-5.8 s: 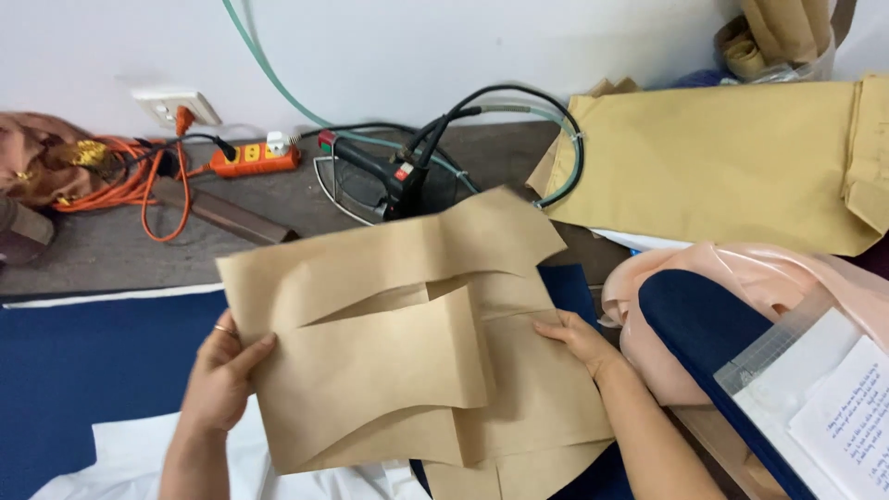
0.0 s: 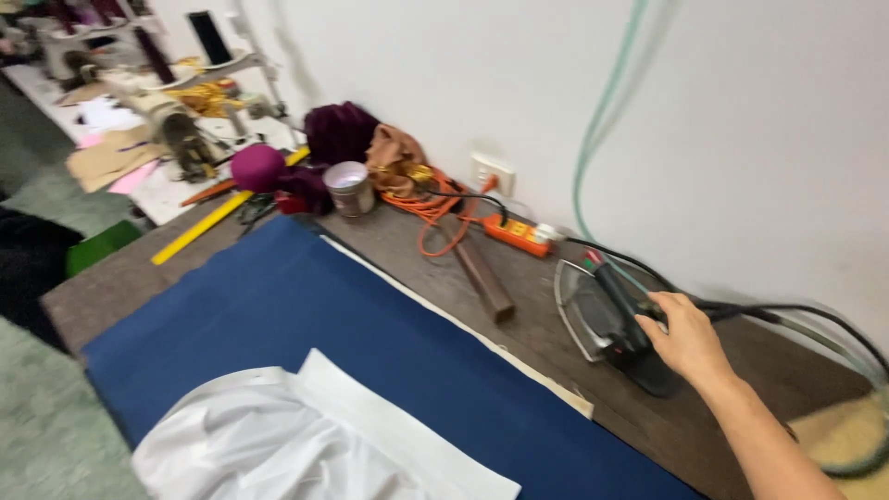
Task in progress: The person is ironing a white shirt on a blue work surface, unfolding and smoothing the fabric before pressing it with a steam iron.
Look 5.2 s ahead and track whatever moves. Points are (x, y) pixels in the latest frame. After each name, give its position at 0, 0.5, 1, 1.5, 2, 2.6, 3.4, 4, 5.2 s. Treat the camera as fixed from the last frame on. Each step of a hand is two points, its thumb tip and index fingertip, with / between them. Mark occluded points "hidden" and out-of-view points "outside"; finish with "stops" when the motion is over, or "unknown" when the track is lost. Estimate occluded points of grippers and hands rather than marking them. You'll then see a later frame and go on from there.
steam iron: (611, 317) (603, 313) (592, 328) (616, 495) outside outside outside (483, 381) (381, 386)
white shirt: (299, 444) (299, 444) (299, 444) (328, 471) (350, 475) (292, 490) (329, 459) (327, 429) (287, 443)
right hand: (642, 318)/(651, 298) (591, 281)/(598, 296) (573, 295)/(601, 320) (590, 474)/(608, 478) outside outside (582, 482)/(610, 498) (453, 372)/(494, 367) (349, 384)/(398, 386)

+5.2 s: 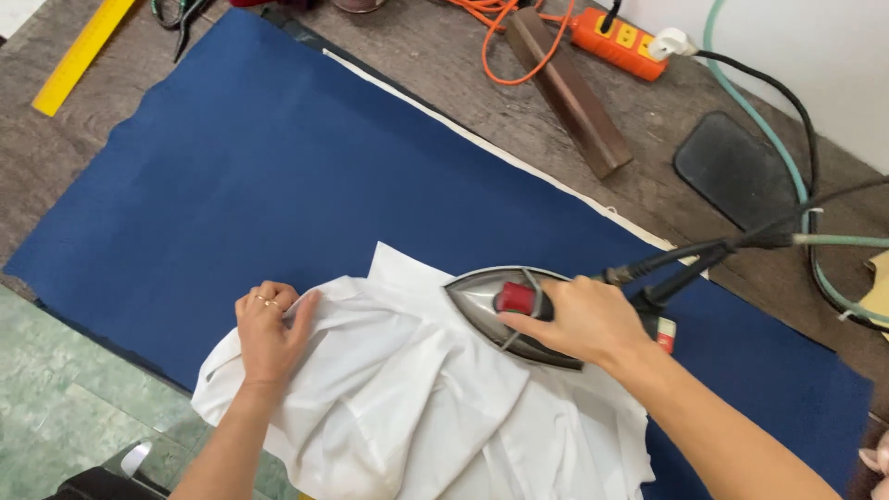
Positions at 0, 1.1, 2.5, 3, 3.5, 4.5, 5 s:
steam iron: (542, 317) (631, 346) (577, 334) (554, 332) (470, 316) (759, 209) (744, 192)
white shirt: (424, 396) (439, 416) (429, 407) (427, 414) (427, 430) (451, 344) (440, 395)
left hand: (316, 296)/(300, 319) (300, 304)/(289, 333) (306, 303)/(295, 327) (307, 303)/(300, 325) (302, 302)/(299, 320) (306, 304)/(297, 315) (334, 307)/(320, 309)
right hand: (505, 324)/(550, 308) (602, 345)/(654, 355) (543, 330)/(589, 318) (516, 339)/(560, 309) (430, 306)/(483, 301) (754, 158)/(807, 154) (552, 243)/(551, 251)

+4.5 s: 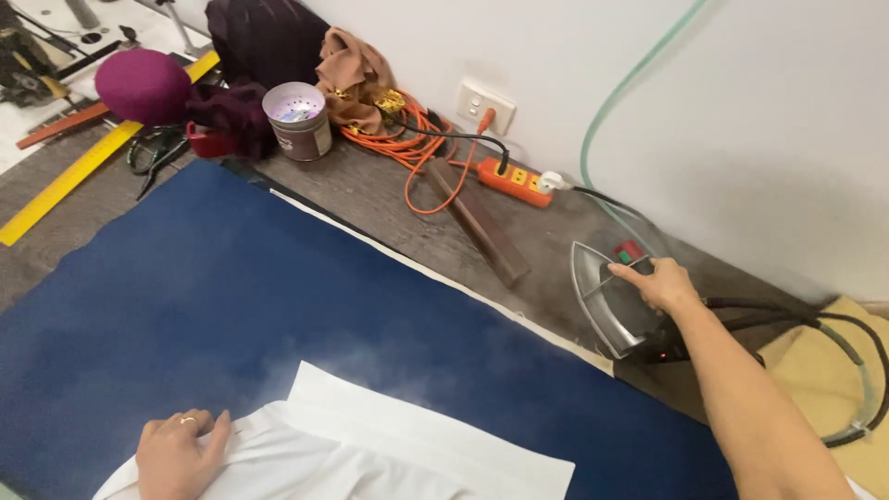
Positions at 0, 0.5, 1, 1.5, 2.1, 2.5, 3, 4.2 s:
steam iron: (628, 306) (607, 293) stops
white shirt: (361, 451) (346, 499) outside outside outside outside outside outside
left hand: (221, 417)/(211, 430) (244, 418)/(232, 421) outside outside/(394, 458) outside outside (121, 419)/(156, 365) (159, 307)/(164, 288)
right hand: (609, 264)/(655, 259) (448, 343)/(452, 351) (281, 465)/(343, 443) outside unknown

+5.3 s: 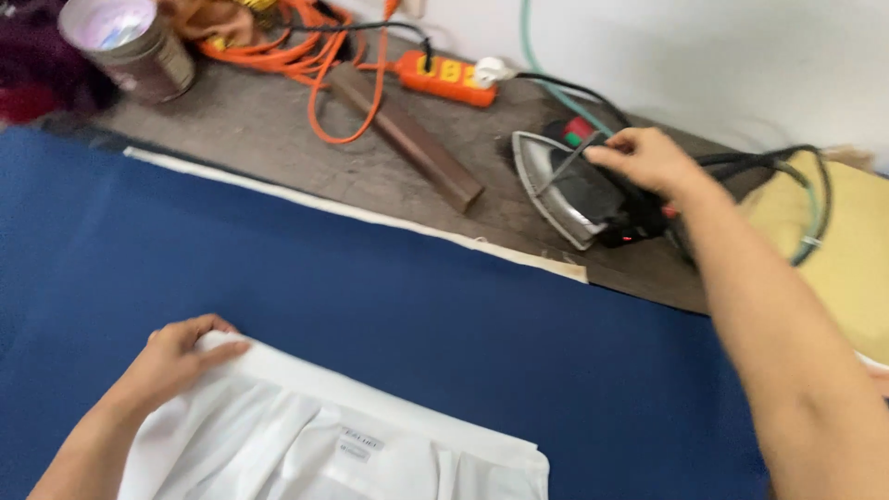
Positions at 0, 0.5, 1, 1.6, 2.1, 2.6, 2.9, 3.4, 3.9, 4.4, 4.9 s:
steam iron: (583, 187) (587, 243) (559, 464) (457, 425) (332, 380) (307, 373) (382, 394) (541, 425) (598, 224) (580, 197) (580, 197)
white shirt: (340, 444) (328, 485) outside (324, 492) (318, 495) outside outside (322, 487) (268, 411) (308, 482) outside
left hand: (245, 342)/(237, 347) (241, 341)/(233, 343) (238, 347)/(225, 353) (238, 348)/(224, 347) (195, 322)/(191, 336) (180, 347)/(180, 364) (172, 349)/(176, 367) (181, 351)/(176, 373) (185, 354)/(189, 373) (187, 376)/(191, 371) outside
right hand: (587, 155)/(603, 160) (578, 200)/(606, 233) (536, 471)/(567, 473) (408, 440)/(460, 441) (259, 385)/(321, 384) (232, 379)/(302, 377) (315, 407)/(377, 411) (501, 415)/(541, 423) (570, 163)/(614, 200) (479, 231)/(490, 219) (283, 480)/(282, 484)

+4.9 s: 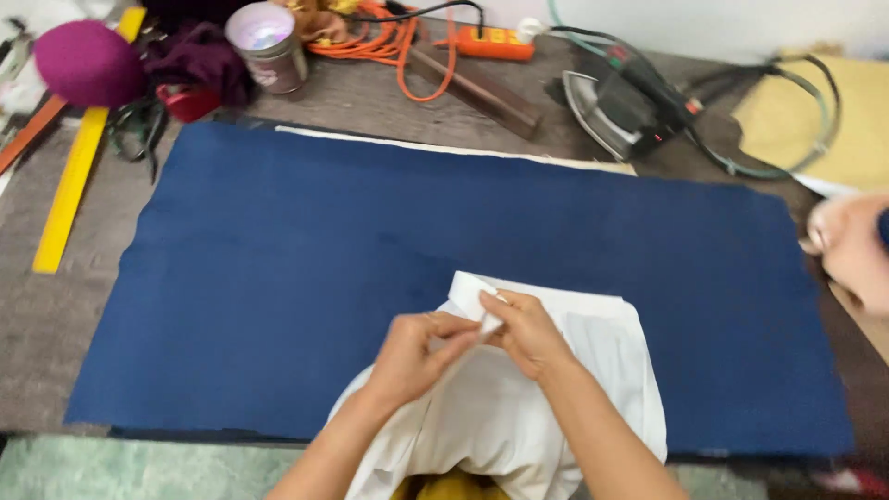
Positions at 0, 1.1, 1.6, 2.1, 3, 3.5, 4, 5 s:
white shirt: (514, 396) outside (803, 488) outside outside (483, 86) (498, 132) (482, 268)
left hand: (472, 329)/(474, 322) outside unknown
right hand: (478, 294)/(474, 304) outside outside (807, 316)/(788, 309) outside (704, 165)/(703, 167) (804, 269)/(806, 259) (624, 189)/(613, 201)

